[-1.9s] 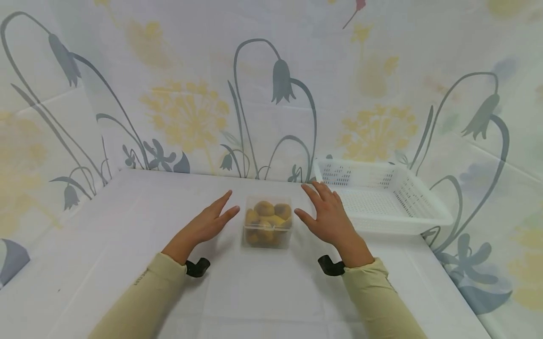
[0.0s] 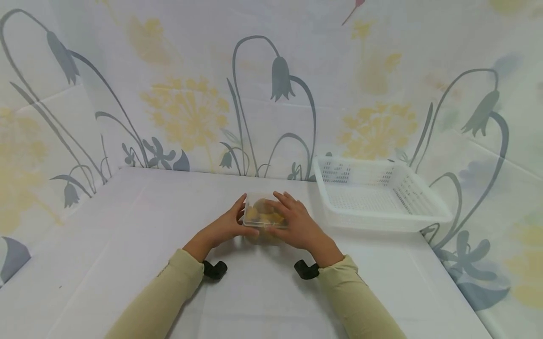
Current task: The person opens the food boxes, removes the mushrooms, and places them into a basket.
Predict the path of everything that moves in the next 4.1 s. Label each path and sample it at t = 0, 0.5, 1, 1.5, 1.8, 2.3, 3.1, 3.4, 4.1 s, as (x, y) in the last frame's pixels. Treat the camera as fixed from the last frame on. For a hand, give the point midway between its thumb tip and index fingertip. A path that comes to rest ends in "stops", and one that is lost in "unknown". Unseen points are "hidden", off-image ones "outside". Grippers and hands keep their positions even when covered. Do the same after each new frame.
right hand: (269, 215) (267, 217) (264, 219) (263, 221) (263, 222) (263, 222) (265, 211) (279, 203) (289, 184)

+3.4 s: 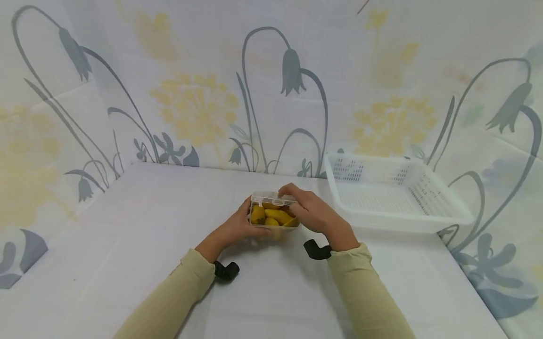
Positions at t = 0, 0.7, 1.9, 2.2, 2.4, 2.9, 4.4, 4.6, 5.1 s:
right hand: (288, 202) (299, 182) (299, 189) (299, 189) (299, 188) (296, 186) (271, 196) stops

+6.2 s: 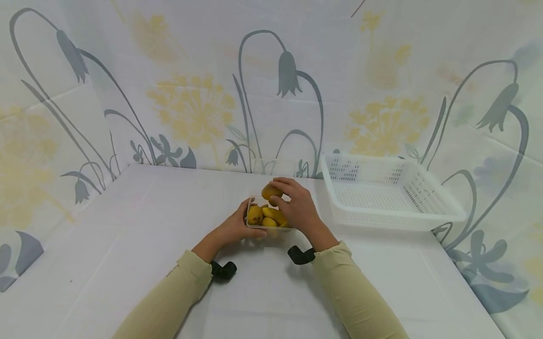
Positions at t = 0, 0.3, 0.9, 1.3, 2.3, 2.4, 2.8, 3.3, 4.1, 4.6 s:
yellow mushroom with round brownish cap: (271, 193) (277, 188) (294, 179) (309, 175) (342, 174) (344, 175) (349, 180) (350, 189) (350, 196) (354, 200)
right hand: (273, 190) (278, 184) (298, 173) (313, 169) (349, 163) (352, 164) (357, 168) (355, 176) (350, 187) (350, 187)

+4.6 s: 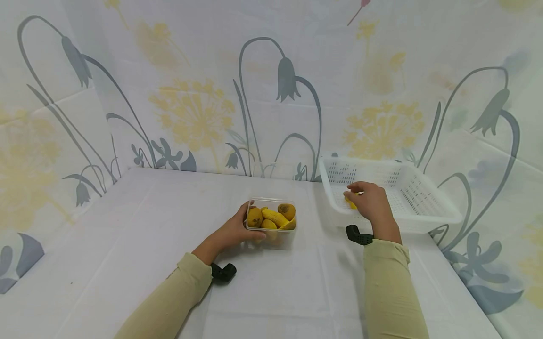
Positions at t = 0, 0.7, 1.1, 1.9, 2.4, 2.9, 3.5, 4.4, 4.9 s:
yellow mushroom with round brownish cap: (351, 202) (386, 207) stops
right hand: (348, 190) (339, 187) (327, 189) (301, 199) (292, 204) (289, 208) stops

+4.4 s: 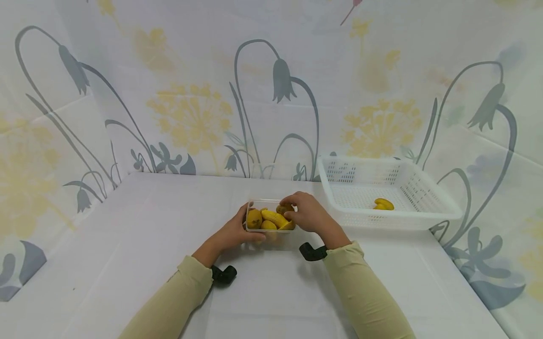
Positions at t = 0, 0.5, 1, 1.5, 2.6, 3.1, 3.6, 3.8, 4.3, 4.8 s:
yellow mushroom with dark brown cap: (284, 210) (286, 209) (289, 205) (293, 202) (311, 191) (329, 183) (344, 182) (347, 184) (354, 193) (357, 199)
right hand: (285, 209) (286, 207) (290, 200) (301, 198) (319, 188) (338, 182) (352, 182) (353, 183) (357, 190) (359, 195)

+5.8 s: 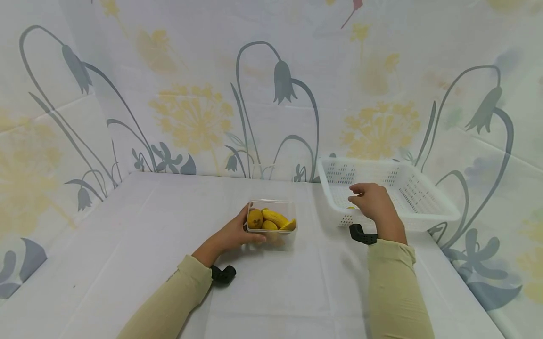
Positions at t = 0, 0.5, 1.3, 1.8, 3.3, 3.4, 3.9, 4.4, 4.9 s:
right hand: (350, 193) (337, 191) (315, 199) (304, 207) (287, 228) (287, 228) (287, 227) (287, 222) (282, 222)

